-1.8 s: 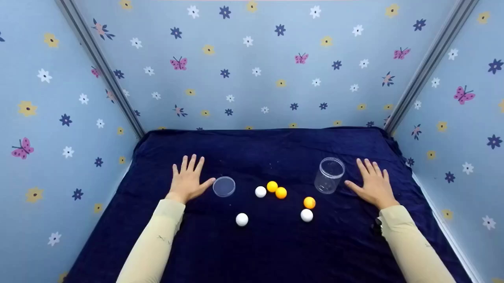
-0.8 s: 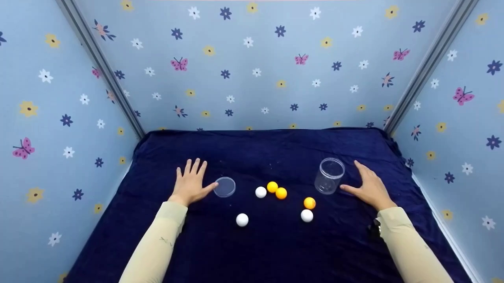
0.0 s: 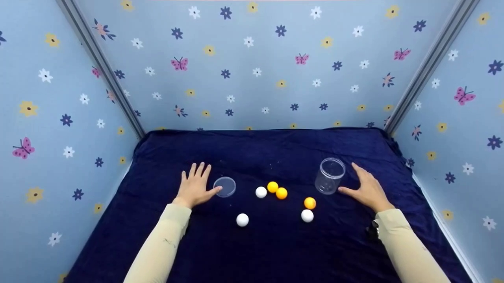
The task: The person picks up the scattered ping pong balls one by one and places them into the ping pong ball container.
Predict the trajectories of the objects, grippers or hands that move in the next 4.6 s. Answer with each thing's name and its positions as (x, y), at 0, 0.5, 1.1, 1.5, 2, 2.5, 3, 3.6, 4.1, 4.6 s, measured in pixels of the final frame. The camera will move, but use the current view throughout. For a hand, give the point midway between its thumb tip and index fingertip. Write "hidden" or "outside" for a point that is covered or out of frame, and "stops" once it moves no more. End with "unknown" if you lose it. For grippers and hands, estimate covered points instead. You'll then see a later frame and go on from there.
left hand: (210, 172) (213, 176) (218, 179) (220, 181) stops
right hand: (340, 173) (339, 173) (337, 173) (336, 174) (335, 174) (333, 174) (331, 173) (328, 171) stops

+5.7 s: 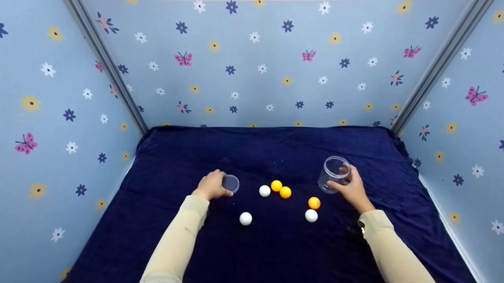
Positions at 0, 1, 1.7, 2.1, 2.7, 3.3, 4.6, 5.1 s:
clear plastic jar: (334, 175) (335, 170) (334, 167) (330, 167) (327, 166) (322, 168) (306, 177) (300, 183)
right hand: (330, 170) (331, 165) (330, 163) (327, 162) (324, 162) (319, 163) (303, 172) (297, 178)

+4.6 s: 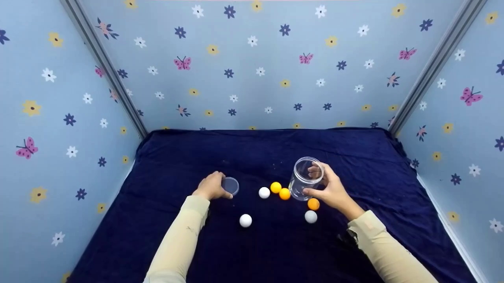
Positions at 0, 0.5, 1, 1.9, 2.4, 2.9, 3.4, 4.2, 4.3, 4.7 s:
clear plastic jar: (306, 178) (300, 184) (296, 192) (289, 206) (287, 214) (286, 222) (287, 224) stops
right hand: (302, 174) (296, 179) (293, 187) (285, 201) (283, 210) (282, 218) (283, 220) stops

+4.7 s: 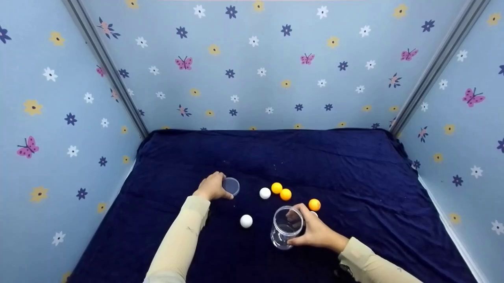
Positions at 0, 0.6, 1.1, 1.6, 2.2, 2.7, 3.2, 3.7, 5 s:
left hand: (224, 184) (224, 185) (224, 185) (225, 184) (225, 181) (224, 183) (230, 190) (236, 200) (241, 217)

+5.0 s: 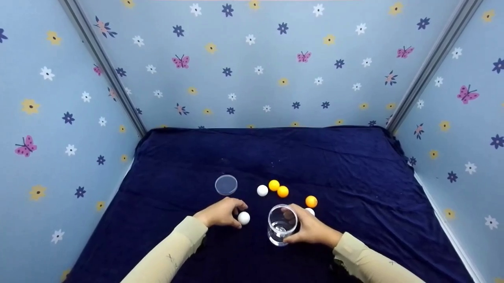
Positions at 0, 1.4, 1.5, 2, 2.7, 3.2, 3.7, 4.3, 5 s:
white ping pong ball: (243, 218) (248, 206) (248, 205) (253, 202) (261, 201) (267, 205) (271, 209) (276, 213) (278, 223)
left hand: (239, 214) (243, 204) (244, 203) (249, 200) (256, 200) (262, 205) (266, 208) (269, 211) (271, 211)

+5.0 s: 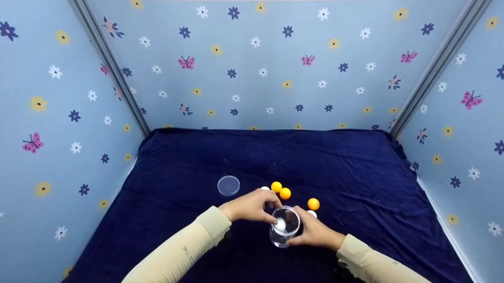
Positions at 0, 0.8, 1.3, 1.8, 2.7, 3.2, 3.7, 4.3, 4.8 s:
left hand: (273, 213) (268, 203) (262, 193) (257, 187) (258, 183) (257, 184) (258, 186) (259, 188) (261, 189)

